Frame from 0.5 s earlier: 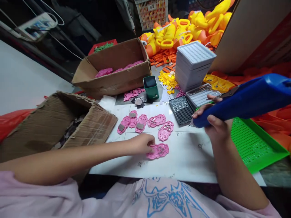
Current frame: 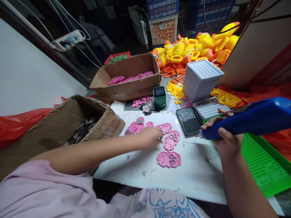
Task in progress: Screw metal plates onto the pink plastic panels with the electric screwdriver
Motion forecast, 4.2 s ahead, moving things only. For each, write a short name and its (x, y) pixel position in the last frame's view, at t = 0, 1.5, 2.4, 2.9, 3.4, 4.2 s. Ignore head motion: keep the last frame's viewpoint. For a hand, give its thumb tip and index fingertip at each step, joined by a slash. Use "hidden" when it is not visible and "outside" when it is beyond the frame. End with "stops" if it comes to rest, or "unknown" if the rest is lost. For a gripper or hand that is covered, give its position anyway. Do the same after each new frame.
blue electric screwdriver: (248, 119) (250, 120) (259, 121) (258, 120) (254, 118) (234, 123)
pink plastic panel: (171, 140) (171, 140) (172, 137) (177, 140) stops
grey metal plate: hidden (178, 122) (176, 136) (180, 140) stops
left hand: (159, 140)/(158, 139) (182, 125)/(177, 121) (177, 141)/(175, 139) (178, 145)/(181, 143) (179, 143)/(180, 139) (180, 143)/(180, 141)
right hand: (217, 128)/(223, 115) (214, 129)/(216, 113) (216, 132)/(212, 118) (216, 131)/(213, 122) (217, 132)/(212, 124) (217, 132)/(216, 115)

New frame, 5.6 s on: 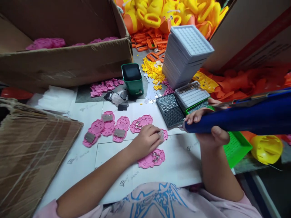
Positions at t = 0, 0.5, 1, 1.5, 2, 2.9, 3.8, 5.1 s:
blue electric screwdriver: (241, 119) (223, 73) (219, 73) (226, 75) (199, 117) (191, 122) (217, 80) (206, 134)
right hand: (214, 126)/(211, 108) (189, 88)/(191, 80) (186, 90)/(189, 85) (203, 88)/(200, 73) (185, 130)/(178, 117) (178, 135)/(175, 114) (191, 91)/(191, 81) (196, 142)/(188, 122)

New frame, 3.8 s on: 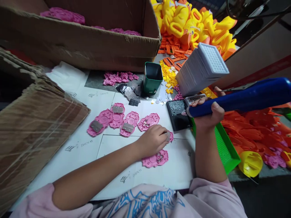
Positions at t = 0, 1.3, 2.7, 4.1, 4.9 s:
blue electric screwdriver: (240, 99) (230, 142) (252, 99) (238, 128) (235, 126)
right hand: (214, 102)/(213, 94) (218, 148)/(212, 129) (219, 104)/(220, 95) (213, 134)/(213, 120) (199, 135)/(192, 124)

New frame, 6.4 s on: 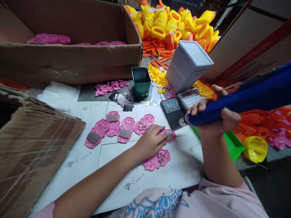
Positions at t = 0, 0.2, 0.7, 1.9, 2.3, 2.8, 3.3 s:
blue electric screwdriver: (241, 100) (231, 122) (219, 127) (235, 130) (230, 124) (226, 120) (225, 119)
left hand: (166, 141)/(169, 136) (166, 141)/(168, 136) (166, 141)/(168, 137) (166, 144)/(168, 138) (165, 146)/(169, 134) (164, 146)/(166, 133) (164, 148)/(165, 135)
right hand: (223, 108)/(217, 90) (214, 136)/(204, 123) (206, 138)/(200, 116) (218, 137)/(212, 117) (211, 130)/(208, 114) (208, 127)/(207, 110) (207, 124)/(207, 107)

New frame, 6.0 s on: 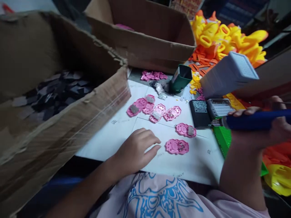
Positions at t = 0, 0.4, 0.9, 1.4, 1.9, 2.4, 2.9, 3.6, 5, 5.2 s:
blue electric screwdriver: hidden outside (285, 89) (288, 87) (281, 95) (282, 130) (278, 129) (285, 127) (271, 127) (270, 127)
pink plastic panel: (172, 113) (172, 113) (172, 113) (172, 113) (172, 113) (172, 113) (173, 112) (177, 120) (180, 120) (180, 120)
black metal plate: hidden hidden hidden (159, 92) (168, 99) (172, 109) (171, 114) (178, 124) (176, 115) (175, 116)
left hand: (157, 145)/(159, 147) (171, 122)/(172, 113) (162, 94)/(158, 90) (161, 97)/(158, 95) (165, 101)/(170, 102) (170, 110)/(172, 112) (170, 116)/(171, 118) (176, 126)/(179, 126) (173, 117)/(178, 112) (174, 119)/(179, 113)

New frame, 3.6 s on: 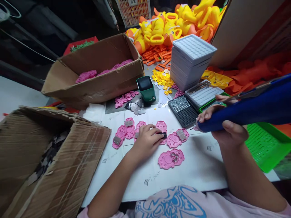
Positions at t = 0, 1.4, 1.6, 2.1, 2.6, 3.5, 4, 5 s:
blue electric screwdriver: (246, 109) (235, 112) (233, 114) (249, 108) (242, 110) (257, 106) (243, 111) (238, 114)
black metal plate: (163, 136) (154, 130) (154, 131) (160, 136) (161, 138) (163, 134) stops
left hand: (161, 139)/(165, 137) (152, 133)/(155, 126) (154, 135)/(156, 126) (160, 140)/(161, 135) (161, 140)/(160, 139) (162, 137)/(163, 136) stops
right hand: (224, 123)/(221, 103) (223, 123)/(226, 101) (223, 123)/(223, 101) (219, 119)/(212, 109) (220, 120)/(213, 99) (224, 122)/(218, 103) (224, 122)/(216, 111) (224, 123)/(219, 99)

